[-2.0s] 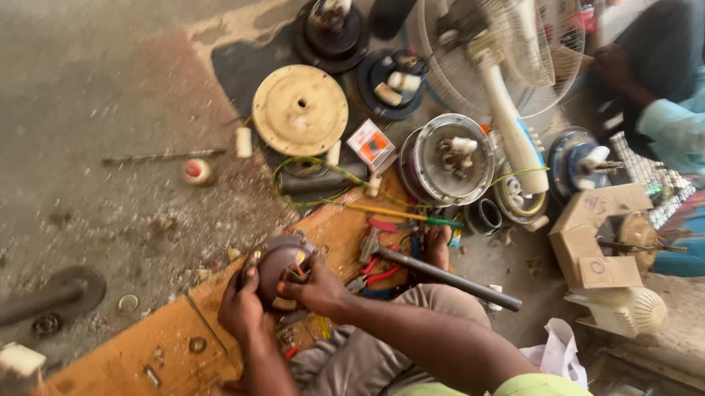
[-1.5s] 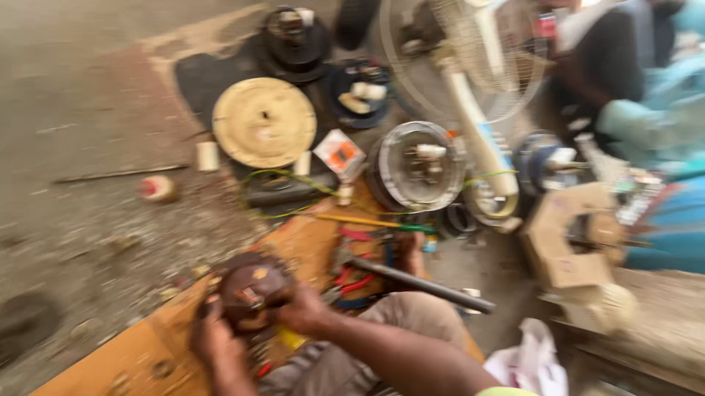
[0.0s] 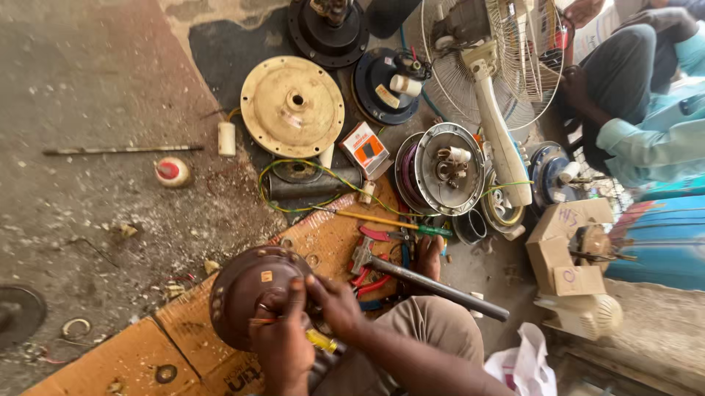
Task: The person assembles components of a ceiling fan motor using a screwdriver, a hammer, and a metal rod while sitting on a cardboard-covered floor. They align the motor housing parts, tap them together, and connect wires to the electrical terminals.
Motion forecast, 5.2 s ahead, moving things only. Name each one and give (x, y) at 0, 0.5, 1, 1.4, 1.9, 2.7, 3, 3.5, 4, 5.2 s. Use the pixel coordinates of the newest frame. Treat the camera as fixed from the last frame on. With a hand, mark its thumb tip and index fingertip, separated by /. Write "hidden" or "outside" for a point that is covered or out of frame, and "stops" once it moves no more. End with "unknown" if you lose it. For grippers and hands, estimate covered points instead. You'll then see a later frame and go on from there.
brown fan motor housing: (261, 295) (311, 305) (249, 287) (270, 288) (271, 271) (261, 284) (263, 281) (246, 287) (244, 290) (272, 290)
yellow-handled screwdriver: (312, 335) (332, 372) (307, 317) (318, 325) (323, 321) (317, 292) (301, 294) (264, 310) (271, 330) hidden
metal-handled hammer: (424, 283) (424, 283) (424, 283) (424, 283) (424, 283) (424, 283) (424, 283) (424, 283) (425, 283) (368, 196)
left hand: (288, 284)/(287, 300) (339, 307)/(328, 308) (281, 272)/(269, 286) (298, 276)/(293, 296) (304, 262)/(307, 275) (204, 287)/(259, 253) (223, 276)/(264, 253) (229, 294)/(233, 271) (252, 275)/(242, 265) (319, 311)/(318, 300)
right hand: (310, 277)/(305, 276) (247, 299)/(259, 294) (417, 250)/(422, 240) (332, 241)/(298, 262) (326, 262)/(302, 274) (344, 307)/(334, 294) (325, 300)/(316, 301) (286, 304)/(279, 305) (343, 266)/(345, 251) (367, 124)/(350, 150)

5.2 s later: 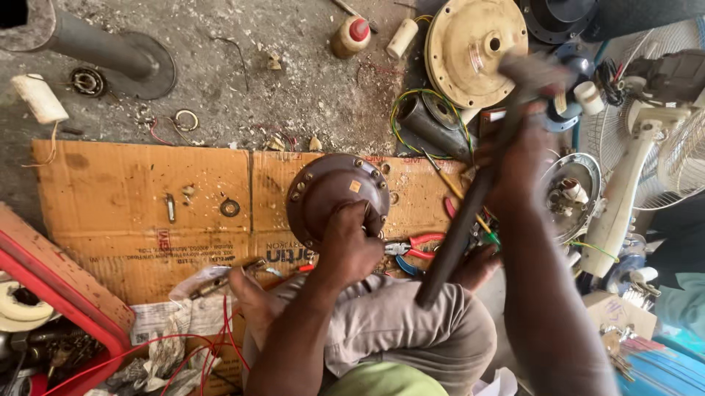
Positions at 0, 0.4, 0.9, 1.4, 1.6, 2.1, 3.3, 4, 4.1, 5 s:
brown fan motor housing: (337, 200) (325, 196) (313, 196) (340, 218) (360, 235) (336, 187) (303, 206) (296, 193) (297, 194) (302, 191)
yellow-handled screwdriver: hidden hidden (336, 259) (347, 251) (352, 247) (365, 239) (350, 251) (331, 235) stops
metal-handled hammer: (485, 176) (460, 212) hidden hidden hidden (471, 275) (453, 279) (458, 296) (464, 287) (452, 313)
left hand: (364, 244)/(372, 234) (354, 233)/(358, 225) (344, 211)/(337, 196) (393, 278)/(380, 270) (391, 271)/(377, 260) (372, 204)/(359, 204) (354, 186)/(342, 187) (326, 198)/(303, 205) (326, 197)/(302, 205) (332, 199)/(310, 202)
right hand: (535, 110)/(497, 124) (478, 148)/(459, 157) (432, 223)/(436, 229) (347, 170)/(352, 178) (295, 202)/(311, 204) (446, 289)/(439, 291) (424, 224)/(430, 201) (441, 241)/(441, 226) (453, 230)/(457, 207) (437, 255)/(429, 238)

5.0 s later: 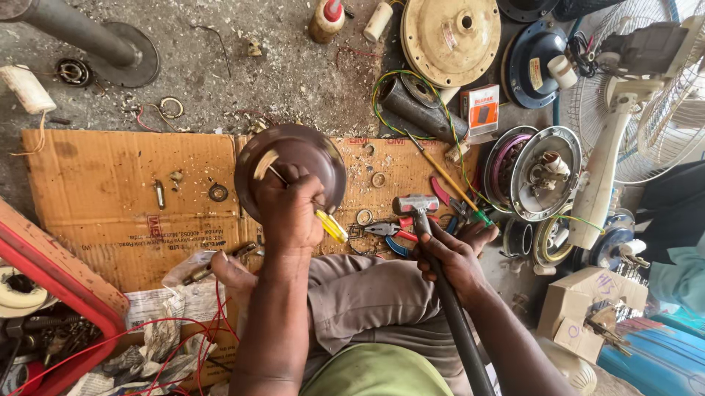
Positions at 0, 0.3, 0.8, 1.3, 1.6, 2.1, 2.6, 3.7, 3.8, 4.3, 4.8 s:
brown fan motor housing: (290, 175) (290, 177) (288, 176) (294, 178) (262, 184) (284, 179) hidden (262, 166) (261, 171) (273, 177) (276, 177)
yellow-handled screwdriver: (322, 217) (324, 217) (324, 218) (331, 221) (316, 222) (299, 229) hidden hidden (272, 216) (284, 219) (286, 219)
metal-handled hammer: (445, 291) (443, 290) (441, 290) (465, 221) (425, 280) (438, 264) hidden (436, 254) (437, 254) stops
left hand: (319, 182)/(298, 185) (320, 181)/(296, 188) (320, 185)/(300, 185) (328, 185)/(306, 188) (311, 181)/(301, 169) (303, 177)/(291, 162) (339, 179)/(327, 159) (268, 170)/(250, 160) (274, 174)/(256, 162) (278, 184)/(261, 174) (284, 181)/(266, 172)
right hand: (428, 236)/(420, 221) (424, 235)/(418, 217) (423, 238)/(417, 220) (486, 171)/(480, 163) (395, 231)/(391, 213) (378, 243)/(387, 238) (292, 173)/(287, 159) (431, 259)/(434, 251) (432, 262)/(434, 255) (430, 258)/(433, 253) (438, 263)/(437, 258)

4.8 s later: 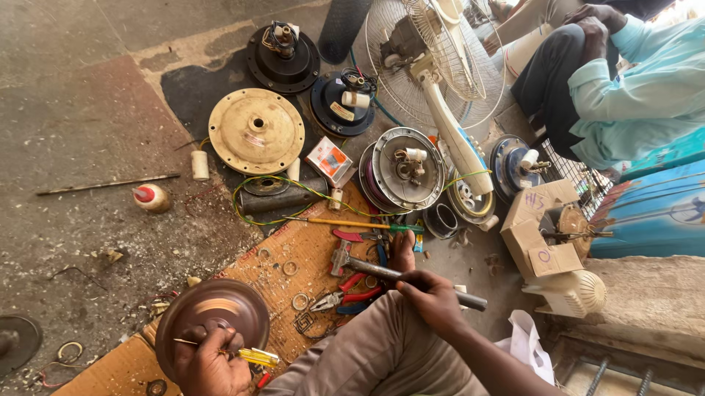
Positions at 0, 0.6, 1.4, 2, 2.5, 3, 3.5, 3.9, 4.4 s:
yellow-handled screwdriver: (246, 354) (249, 358) (246, 361) (263, 354) (268, 351) (285, 345) (262, 346) (268, 346) (268, 342)
metal-handled hammer: (403, 278) (406, 281) (406, 281) (379, 264) (418, 271) (351, 299) (416, 308) (414, 311) (357, 246)
left hand: (223, 325)/(201, 330) (230, 332)/(207, 335) (225, 336)/(203, 338) (243, 324)/(219, 332) (253, 322)/(231, 336) (259, 308)/(244, 315) (241, 320)/(220, 335) (249, 318)/(231, 332) (251, 315)/(231, 325)
right hand: (401, 286)/(400, 282) (416, 336)/(428, 359) (415, 338)/(428, 363) (376, 274)/(380, 251) (369, 258)/(360, 234) (289, 269)/(288, 254) (370, 263)/(363, 259) (367, 273)/(360, 267) (344, 228)/(341, 229)

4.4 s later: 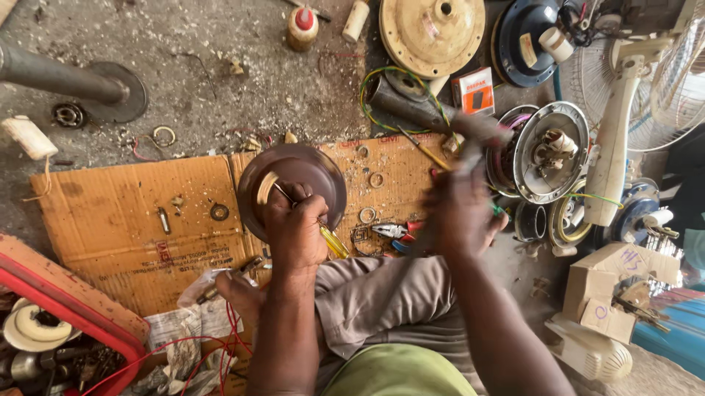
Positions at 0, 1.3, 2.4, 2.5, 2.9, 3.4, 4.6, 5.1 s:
brown fan motor housing: (291, 194) (290, 193) (284, 186) (288, 189) (296, 190) (251, 198) (316, 170) (279, 175)
yellow-handled screwdriver: (326, 233) (324, 234) (319, 232) (322, 232) (333, 237) (287, 239) (342, 218) (315, 211)
metal-handled hammer: (446, 198) (470, 261) (459, 283) (462, 286) (480, 210) (452, 273) hidden (476, 244)
left hand: (322, 201)/(303, 198) (318, 200)/(298, 200) (312, 198)/(294, 199) (317, 201)/(299, 203) (326, 204)/(309, 202) (266, 201)/(257, 193) (322, 173)/(326, 159) (304, 181)/(284, 186)
right hand: (448, 173)/(442, 172) (460, 201)/(455, 186) (425, 237)/(421, 219) (426, 238)/(423, 224) (475, 169)/(475, 162) (417, 234)/(410, 222) (424, 226)/(422, 230) (463, 301)/(465, 309)

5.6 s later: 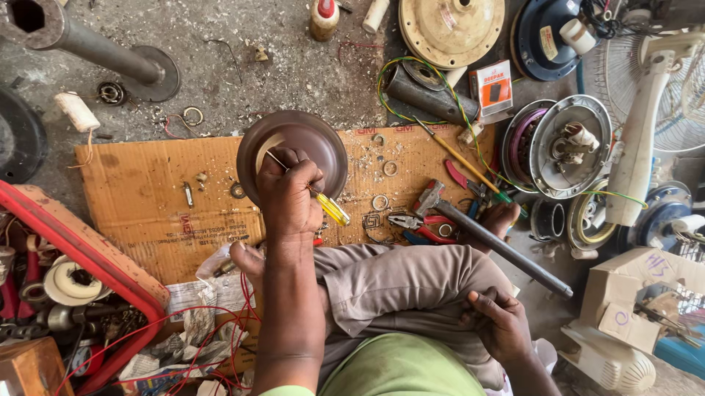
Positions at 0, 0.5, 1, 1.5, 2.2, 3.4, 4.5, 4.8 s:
brown fan motor housing: (292, 161) (298, 165) (302, 165) (302, 166) (309, 171) stops
yellow-handled screwdriver: (324, 201) (326, 204) (330, 206) (334, 209) (338, 214) stops
left hand: (314, 167)/(293, 171) (321, 169)/(301, 168) (327, 173)/(306, 168) (330, 171)/(311, 169) (309, 139)/(323, 165) (289, 140)/(323, 158) (289, 139)/(322, 156) (290, 140)/(321, 162)

